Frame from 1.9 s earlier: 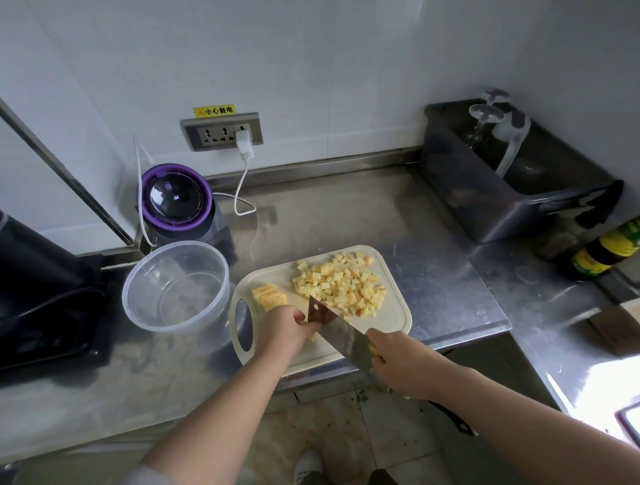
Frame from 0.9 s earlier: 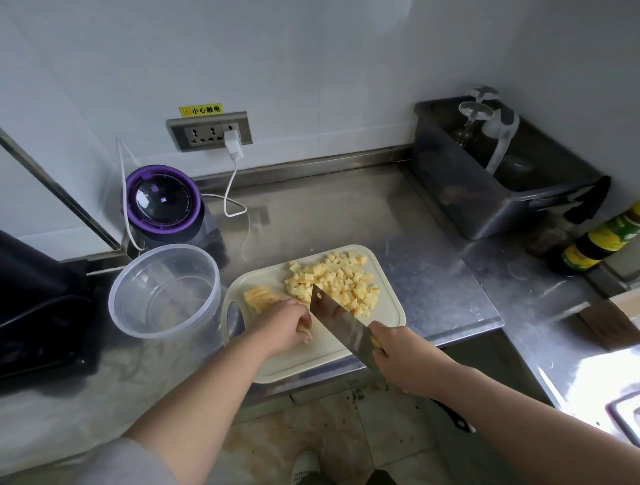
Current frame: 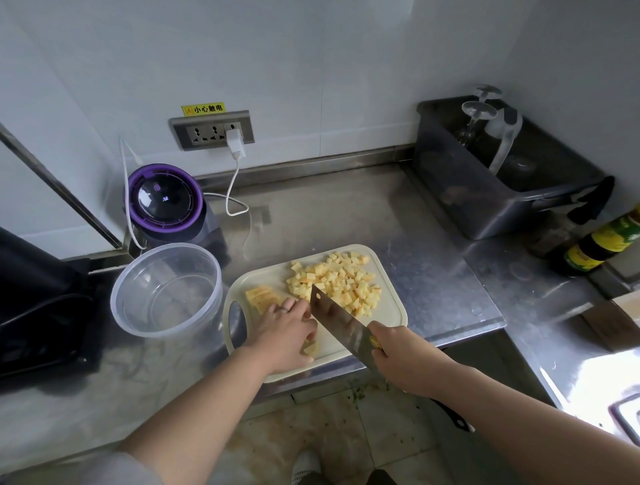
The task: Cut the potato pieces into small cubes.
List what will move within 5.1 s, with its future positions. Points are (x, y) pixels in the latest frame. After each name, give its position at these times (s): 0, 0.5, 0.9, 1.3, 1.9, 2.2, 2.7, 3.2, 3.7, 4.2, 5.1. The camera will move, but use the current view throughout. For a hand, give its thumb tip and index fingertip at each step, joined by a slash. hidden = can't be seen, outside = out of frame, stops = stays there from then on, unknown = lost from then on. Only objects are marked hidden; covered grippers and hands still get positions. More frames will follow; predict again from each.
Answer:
steel kitchen cleaver: (346, 329) (346, 328) (342, 327) (344, 327) (335, 334) (329, 338) (329, 334) (330, 334) (329, 328) (320, 331) (318, 335)
peeled potato slices: (307, 345) (308, 340) (299, 332) (299, 334) (289, 330) (297, 329) (302, 326) (303, 326) (304, 328) stops
left hand: (315, 349)/(312, 332) (317, 342)/(317, 339) (293, 336)/(295, 336) (299, 342)/(303, 329) (292, 332)/(277, 326) (297, 329)/(298, 337) (296, 320)/(299, 323) (302, 322)/(300, 323) (300, 323)/(304, 325) (302, 327)/(303, 331) (296, 330)/(299, 327)
right hand: (373, 345)/(363, 336) (373, 344)/(364, 335) (368, 344)/(360, 335) (371, 344)/(364, 339) (363, 351)/(358, 347) (358, 361)/(351, 351) (367, 361)/(351, 344) (367, 361)/(352, 348) (374, 353)/(353, 339) (369, 361)/(345, 344) (365, 367)/(341, 346)

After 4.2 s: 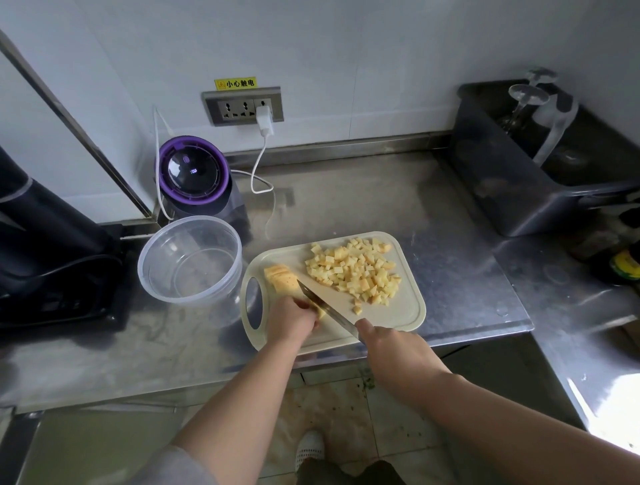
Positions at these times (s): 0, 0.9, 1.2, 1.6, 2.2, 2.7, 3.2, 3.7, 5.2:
steel kitchen cleaver: (334, 313) (333, 317) (342, 305) (367, 289) (349, 311) (345, 318) (359, 300) (346, 317) (336, 310)
peeled potato slices: (285, 283) (285, 283) (285, 283) (285, 283) (285, 283) (285, 283) (285, 283) (287, 281) (318, 309)
left hand: (317, 308)/(318, 312) (311, 311)/(314, 309) (309, 307)/(312, 313) (314, 305)/(322, 292) (329, 308)/(322, 302) (317, 311)/(317, 307) (330, 305)/(323, 303) (281, 291)/(280, 276) (323, 314)/(315, 315)
right hand: (382, 349)/(359, 329) (377, 354)/(354, 331) (390, 340)/(368, 316) (402, 321)/(392, 299) (399, 348)/(376, 331) (393, 353)/(366, 332) (406, 339)/(386, 322) (386, 341)/(373, 329) (370, 345)/(355, 325)

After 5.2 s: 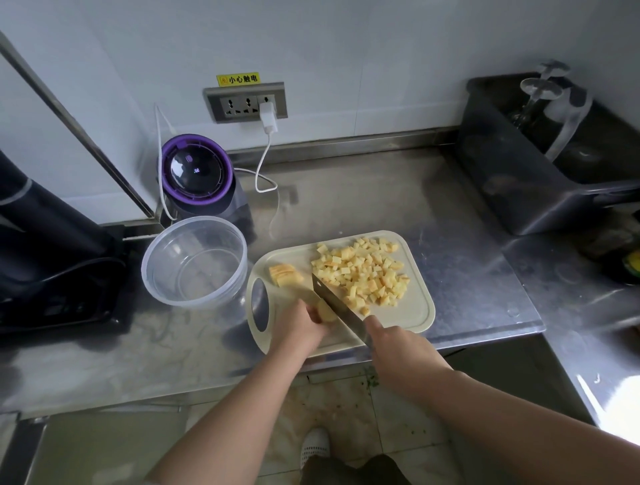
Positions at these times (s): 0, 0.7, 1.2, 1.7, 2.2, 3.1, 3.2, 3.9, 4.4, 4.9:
steel kitchen cleaver: (344, 312) (338, 311) (337, 314) (338, 314) (336, 318) (336, 314) (323, 321) (327, 345) (368, 291) (347, 318)
peeled potato slices: (325, 311) (325, 315) (325, 314) (324, 316) (322, 317) (318, 313) (297, 313) (296, 324) (325, 313) (322, 314)
left hand: (331, 316)/(322, 317) (318, 315)/(323, 323) (320, 315)/(322, 320) (321, 315)/(323, 317) (322, 316)/(322, 317) (282, 303)/(289, 306) (248, 293)/(257, 295) (296, 328)/(303, 314) (327, 308)/(325, 300) (319, 306)/(319, 304)
right hand: (380, 348)/(364, 327) (386, 347)/(360, 321) (389, 352)/(362, 327) (376, 349)/(357, 328) (383, 357)/(358, 335) (384, 338)/(353, 312) (380, 338)/(346, 312) (390, 341)/(353, 326) (406, 320)/(390, 301) (398, 355)/(375, 338)

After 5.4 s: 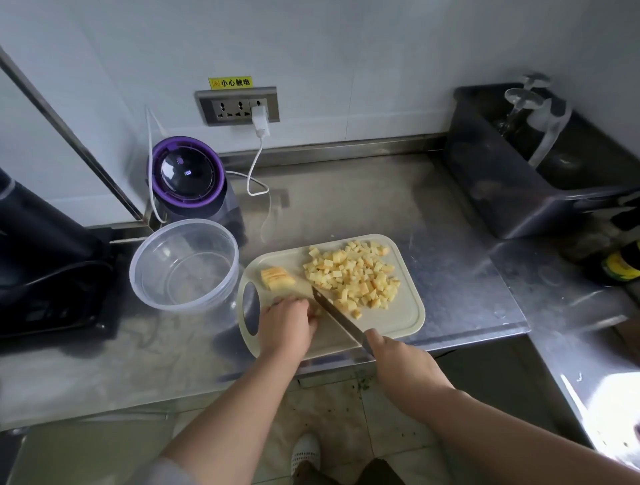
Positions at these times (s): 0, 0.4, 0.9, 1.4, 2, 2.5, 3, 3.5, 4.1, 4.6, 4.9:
steel kitchen cleaver: (343, 321) (345, 309) (336, 322) (326, 319) (325, 318) (319, 323) (318, 322) (316, 326) (317, 329) (339, 306) (332, 317)
peeled potato slices: (312, 313) (293, 329) (298, 321) (305, 317) (305, 318) (301, 321) (301, 320) (300, 321) (299, 322) (316, 307) hidden
left hand: (316, 306)/(309, 304) (299, 305)/(298, 292) (297, 325)/(291, 307) (304, 323)/(292, 301) (297, 321)/(291, 311) (305, 319)/(294, 315) (304, 319)/(294, 315) (305, 324)/(291, 317) (300, 325)/(292, 317) (303, 301)/(297, 290) (267, 285)/(272, 267)
right hand: (390, 359)/(367, 340) (382, 343)/(368, 327) (381, 362)/(360, 341) (369, 357)/(349, 339) (365, 359)/(345, 337) (366, 361)/(342, 342) (362, 359)/(339, 337) (367, 360)/(343, 345) (360, 365)/(340, 344) (376, 335)/(365, 324) (376, 345)/(359, 336)

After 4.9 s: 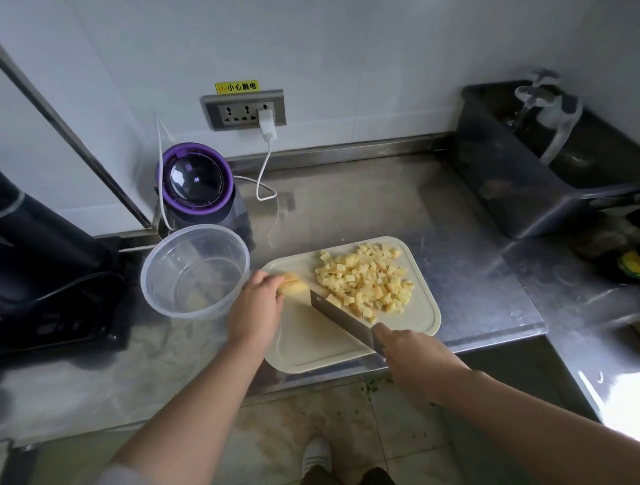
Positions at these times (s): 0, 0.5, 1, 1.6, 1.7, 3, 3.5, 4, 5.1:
steel kitchen cleaver: (348, 323) (351, 318) (349, 316) (340, 316) (338, 316) (341, 315) (326, 320) (322, 320) (318, 323)
peeled potato slices: (291, 286) (290, 283) (292, 287) (296, 318) (298, 317) (314, 318) stops
left hand: (280, 292)/(284, 273) (270, 333)/(283, 299) (281, 316)/(282, 300) (299, 333)/(288, 302) (299, 327)/(291, 297) (304, 321)/(308, 320) stops
right hand: (394, 351)/(376, 341) (389, 344)/(374, 327) (388, 340)/(376, 328) (369, 346)/(360, 327) (367, 348)/(358, 325) (380, 347)/(362, 323) (373, 358)/(350, 335) (364, 354)/(343, 329) (365, 364)/(342, 334)

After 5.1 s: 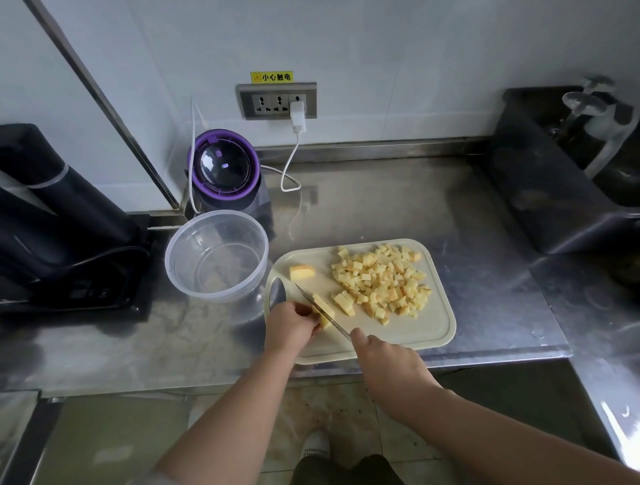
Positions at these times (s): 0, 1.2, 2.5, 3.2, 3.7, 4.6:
steel kitchen cleaver: (329, 318) (377, 294) (344, 307) (340, 313) (340, 318) (336, 319)
left hand: (318, 313)/(319, 314) (319, 317)/(329, 300) (329, 314)/(319, 300) (328, 307)/(317, 299) (327, 306)/(317, 299) (314, 310)/(309, 308)
right hand: (372, 363)/(352, 331) (406, 329)/(397, 308) (381, 345)/(363, 325) (387, 351)/(363, 329) (373, 359)/(357, 331) (374, 362)/(355, 335)

